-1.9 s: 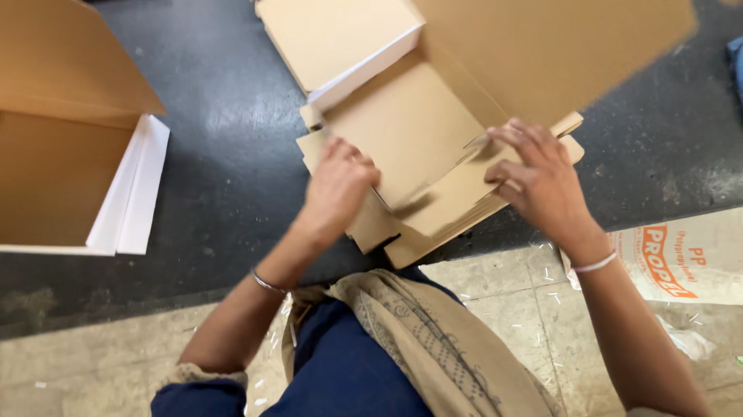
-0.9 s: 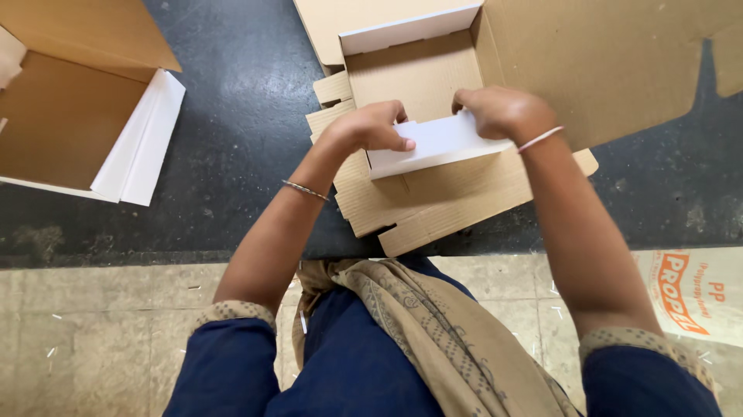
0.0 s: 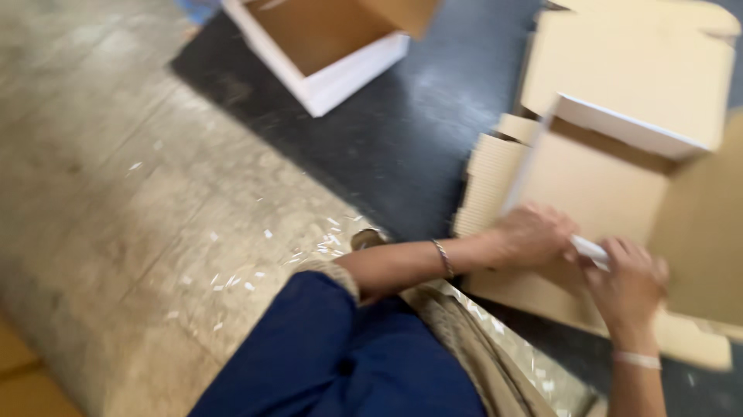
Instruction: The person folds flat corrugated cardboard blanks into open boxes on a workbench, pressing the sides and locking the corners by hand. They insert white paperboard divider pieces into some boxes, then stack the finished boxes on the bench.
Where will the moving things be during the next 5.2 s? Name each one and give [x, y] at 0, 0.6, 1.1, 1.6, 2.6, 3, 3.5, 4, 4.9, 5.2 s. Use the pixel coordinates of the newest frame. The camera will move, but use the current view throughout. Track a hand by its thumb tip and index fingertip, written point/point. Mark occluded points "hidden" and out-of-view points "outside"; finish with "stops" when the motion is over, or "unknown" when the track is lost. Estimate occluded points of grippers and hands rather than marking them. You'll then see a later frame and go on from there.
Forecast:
brown and white cardboard box: [604, 191] [321, 14] outside stops
brown and white cardboard box: [546, 290] [546, 290] [546, 290] [585, 221] [569, 207] [581, 213] [574, 205] [565, 214] stops
left hand: [574, 248]/[558, 236] [346, 130]/[351, 114] [440, 114]/[428, 61] [456, 196]/[459, 161] [450, 185]/[459, 174] [515, 266]/[535, 217] [548, 143]/[537, 111] [549, 143]/[561, 105] [591, 129]/[574, 140] [552, 90]/[556, 114]
right hand: [574, 256]/[596, 256] [471, 243]/[478, 223] [603, 271]/[611, 264] [699, 311]/[707, 320] [622, 342]/[629, 329] [544, 257]/[602, 252] [645, 246]/[638, 240] [643, 224]/[696, 233] [654, 186]/[646, 205] [742, 218]/[675, 207]

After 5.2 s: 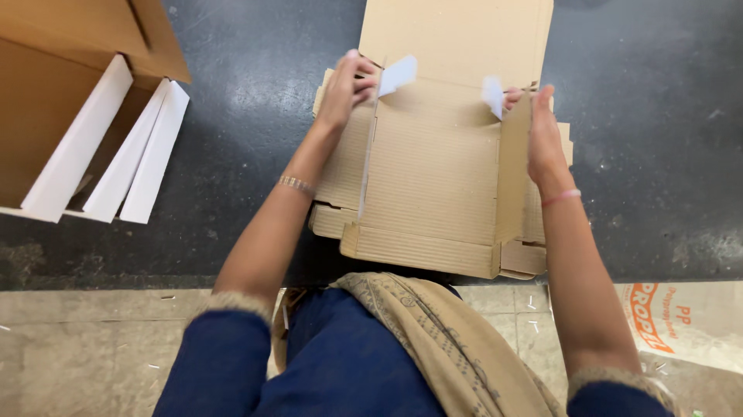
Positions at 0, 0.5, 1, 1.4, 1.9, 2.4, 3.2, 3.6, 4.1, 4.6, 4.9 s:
brown and white cardboard box: [435, 162] [432, 164] [434, 163] [440, 159] [444, 146] [440, 159] [444, 160] [446, 179] [445, 190] [456, 194] [455, 162]
left hand: [352, 54]/[371, 72] [374, 295]/[369, 269] [376, 265]/[388, 227] [368, 240]/[361, 201] [359, 41]/[375, 49] [357, 70]/[379, 93] [385, 106]/[379, 91] [381, 155]/[369, 110] [378, 188]/[361, 140] [391, 180]/[366, 141] [385, 149]/[364, 118]
right hand: [549, 84]/[504, 97] [457, 293]/[466, 275] [416, 282]/[423, 250] [441, 242]/[433, 233] [447, 228]/[439, 227] [445, 238]/[426, 226] [417, 242]/[400, 194] [402, 269]/[391, 190] [395, 225]/[390, 187] [442, 232]/[438, 215] [395, 246]/[408, 209]

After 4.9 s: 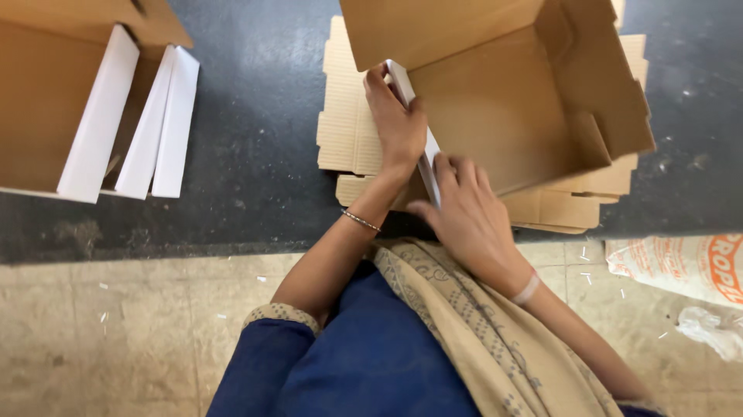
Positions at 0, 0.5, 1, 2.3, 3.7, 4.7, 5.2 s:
brown and white cardboard box: [493, 104] [546, 79] [532, 84] [477, 68] [473, 54] [101, 90] outside
left hand: [412, 97]/[386, 63] [479, 175]/[479, 133] [486, 158]/[464, 128] [470, 169]/[446, 111] [482, 130]/[456, 122] [238, 169]/[226, 152] [213, 67]/[166, 24]
right hand: [426, 204]/[439, 163] [504, 174]/[510, 150] [493, 163]/[506, 160] [554, 140]/[554, 109] [487, 134]/[498, 110] [396, 193]/[387, 176] [448, 170]/[445, 159]

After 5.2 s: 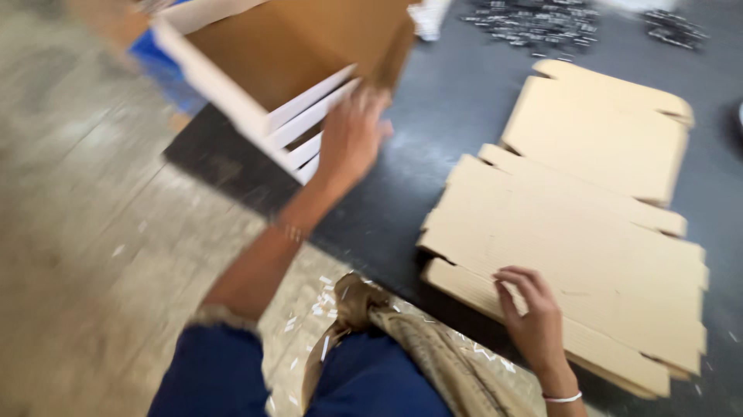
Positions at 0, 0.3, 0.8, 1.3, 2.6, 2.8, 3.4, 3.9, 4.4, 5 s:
brown and white cardboard box: [267, 52] [295, 73] stops
brown and white cardboard box: [569, 255] [561, 242] [567, 246] [572, 256] [582, 265] [566, 243] [563, 241] [553, 247] [548, 255] [541, 251]
left hand: [389, 131]/[384, 98] [444, 228]/[428, 196] [432, 216]/[433, 192] [426, 217]/[421, 195] [432, 230]/[426, 209] [449, 237]/[457, 225] [526, 298]/[523, 252] [509, 234]/[506, 210] [522, 186]/[501, 162] [531, 205]/[538, 183]
right hand: [505, 288]/[507, 279] [680, 327]/[722, 332] [499, 298]/[547, 275] [561, 295]/[583, 283] [688, 363]/[687, 345] [642, 346]/[646, 327] [549, 291]/[577, 270] [603, 286]/[591, 271] [617, 253]/[638, 245] [585, 238]/[603, 225]

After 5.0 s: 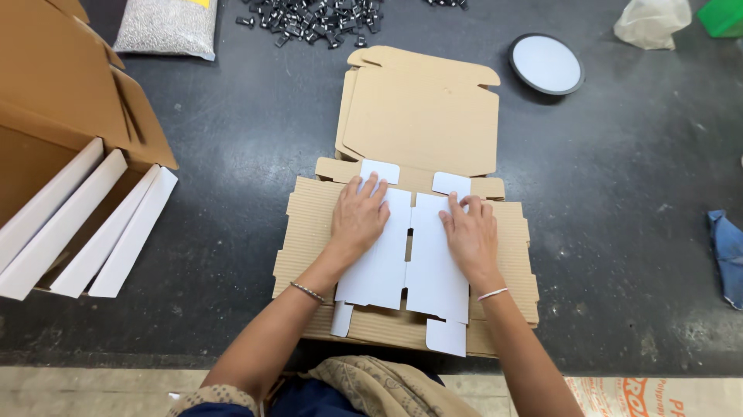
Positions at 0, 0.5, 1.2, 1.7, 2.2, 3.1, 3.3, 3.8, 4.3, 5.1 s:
brown and white cardboard box: [409, 249] [415, 247] [404, 253] [404, 246] [390, 256] [403, 244] [407, 250] [407, 255] [408, 254] [405, 240]
left hand: [386, 203]/[383, 179] [396, 191]/[389, 180] [341, 145]/[348, 180] [240, 313]/[253, 307] [363, 362]/[360, 322] [417, 303]/[426, 254] [371, 298]/[368, 246] [332, 335]/[343, 296] [341, 331]/[352, 295] [335, 332]/[371, 302]
right hand: [443, 214]/[452, 195] [436, 197]/[444, 196] [512, 176]/[475, 198] [578, 321]/[551, 319] [410, 388]/[425, 354] [408, 393]/[420, 351] [411, 392]/[428, 350] [401, 383]/[413, 341] [509, 294]/[529, 280] [496, 202]/[518, 195]

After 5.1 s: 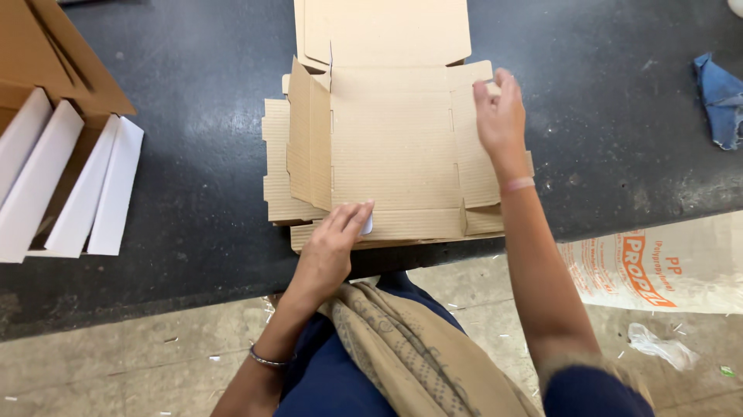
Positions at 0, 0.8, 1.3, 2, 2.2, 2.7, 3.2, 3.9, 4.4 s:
brown and white cardboard box: [392, 145] [397, 143] [400, 144] [397, 154] [399, 152] [401, 148] [403, 151] [430, 142] [435, 152]
left hand: [341, 239]/[369, 202] [340, 219]/[350, 173] [226, 153]/[219, 122] [305, 70]/[335, 81] [300, 78]/[331, 92] [334, 122]/[313, 90] [337, 126]/[314, 84] [381, 195]/[375, 160] [398, 198]/[382, 172]
right hand: [477, 85]/[498, 74] [409, 189]/[408, 159] [401, 213]/[394, 208] [397, 221]/[387, 218] [398, 220]/[376, 210] [397, 217]/[359, 203] [387, 225]/[387, 218] [406, 210]/[407, 195] [407, 204]/[418, 201]

